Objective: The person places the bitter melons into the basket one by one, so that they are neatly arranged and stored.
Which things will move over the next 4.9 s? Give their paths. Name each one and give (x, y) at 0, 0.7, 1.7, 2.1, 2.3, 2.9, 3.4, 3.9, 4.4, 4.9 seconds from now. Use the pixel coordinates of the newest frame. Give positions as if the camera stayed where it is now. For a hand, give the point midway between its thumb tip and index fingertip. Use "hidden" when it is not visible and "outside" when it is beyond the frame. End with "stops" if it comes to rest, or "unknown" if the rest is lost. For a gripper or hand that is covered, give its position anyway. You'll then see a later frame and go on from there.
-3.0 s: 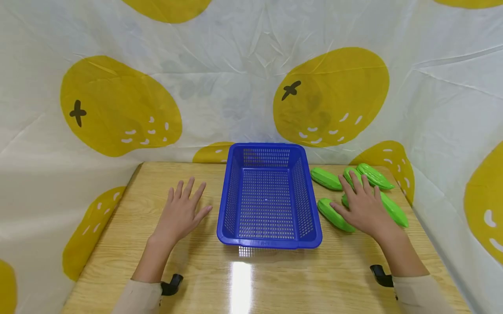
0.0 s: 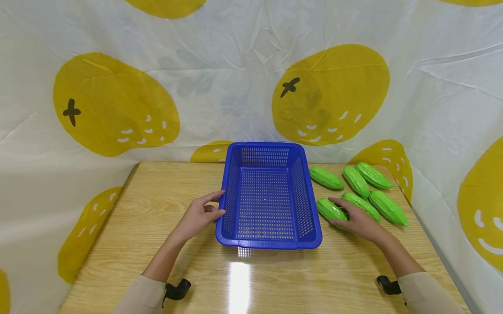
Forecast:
green toy bitter melon: (334, 214) (338, 204) (328, 186) (312, 182) (305, 182) (284, 185) (268, 191) (260, 204) (256, 217) (255, 226)
right hand: (336, 210) (342, 201) (333, 182) (314, 178) (306, 178) (283, 183) (268, 190) (258, 204) (254, 217) (254, 226)

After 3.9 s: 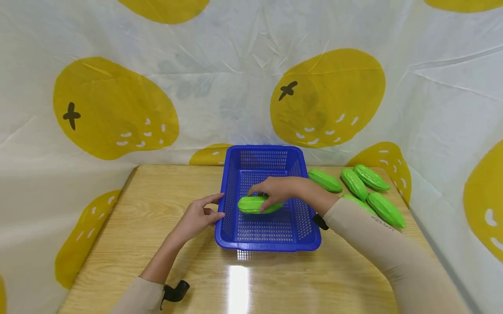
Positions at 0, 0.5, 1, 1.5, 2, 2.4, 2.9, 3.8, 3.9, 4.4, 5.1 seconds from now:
green toy bitter melon: (259, 205) (255, 218) (254, 227) (253, 233) stops
right hand: (257, 205) (253, 218) (253, 228) (254, 234) (253, 234) (252, 231) (255, 212) (289, 178) (297, 176) (336, 175) (356, 193)

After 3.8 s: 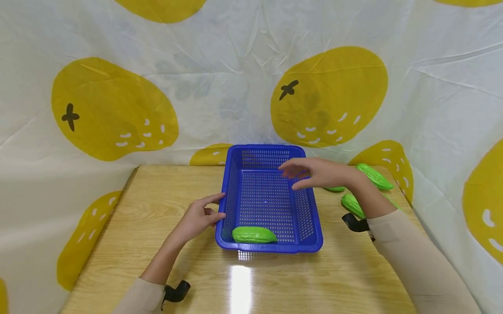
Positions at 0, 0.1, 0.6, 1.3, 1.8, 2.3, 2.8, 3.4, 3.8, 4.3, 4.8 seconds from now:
green toy bitter melon: (359, 208) (359, 208) (359, 208) (359, 208) (360, 208) (360, 210) (358, 211) (357, 211) (360, 205) (360, 191) (345, 180)
right hand: (291, 179) (298, 177) (338, 176) (358, 194) (360, 199) (361, 204) (358, 205) (356, 205) (360, 201) (360, 187) (347, 176)

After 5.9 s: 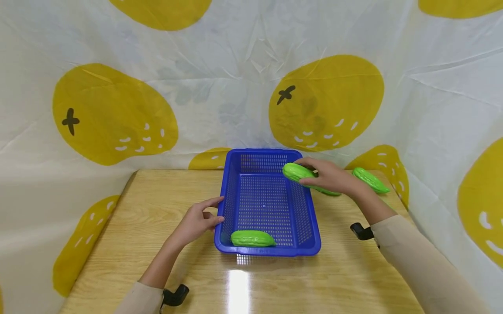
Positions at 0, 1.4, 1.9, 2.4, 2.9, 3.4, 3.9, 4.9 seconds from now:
green toy bitter melon: (302, 175) (259, 192) (255, 208) (255, 217) (252, 222) stops
right hand: (301, 174) (255, 193) (251, 208) (251, 216) (250, 220) stops

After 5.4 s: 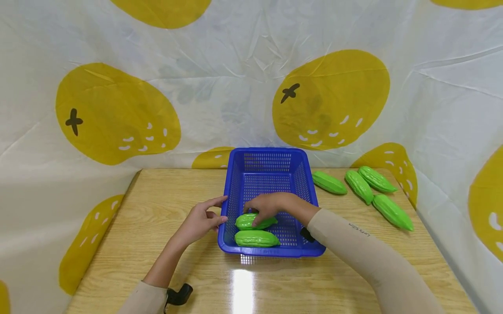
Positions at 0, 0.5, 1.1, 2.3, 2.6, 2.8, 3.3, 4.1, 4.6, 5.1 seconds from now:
right hand: (252, 222) (252, 222) (253, 217) (297, 170) (321, 166) (337, 167) (376, 174) (390, 199) (392, 204) (390, 204)

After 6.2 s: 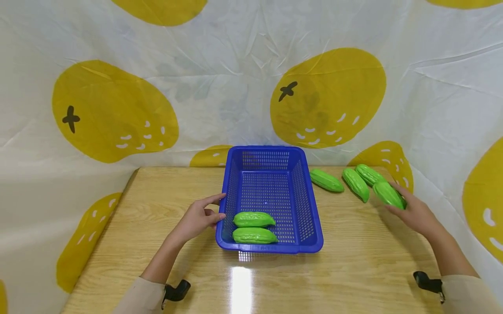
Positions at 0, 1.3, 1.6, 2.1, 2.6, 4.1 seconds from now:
green toy bitter melon: (390, 196) (332, 169) (320, 167) (300, 160) (283, 158) (255, 192)
right hand: (394, 192) (334, 166) (323, 162) (304, 156) (284, 155) (256, 192)

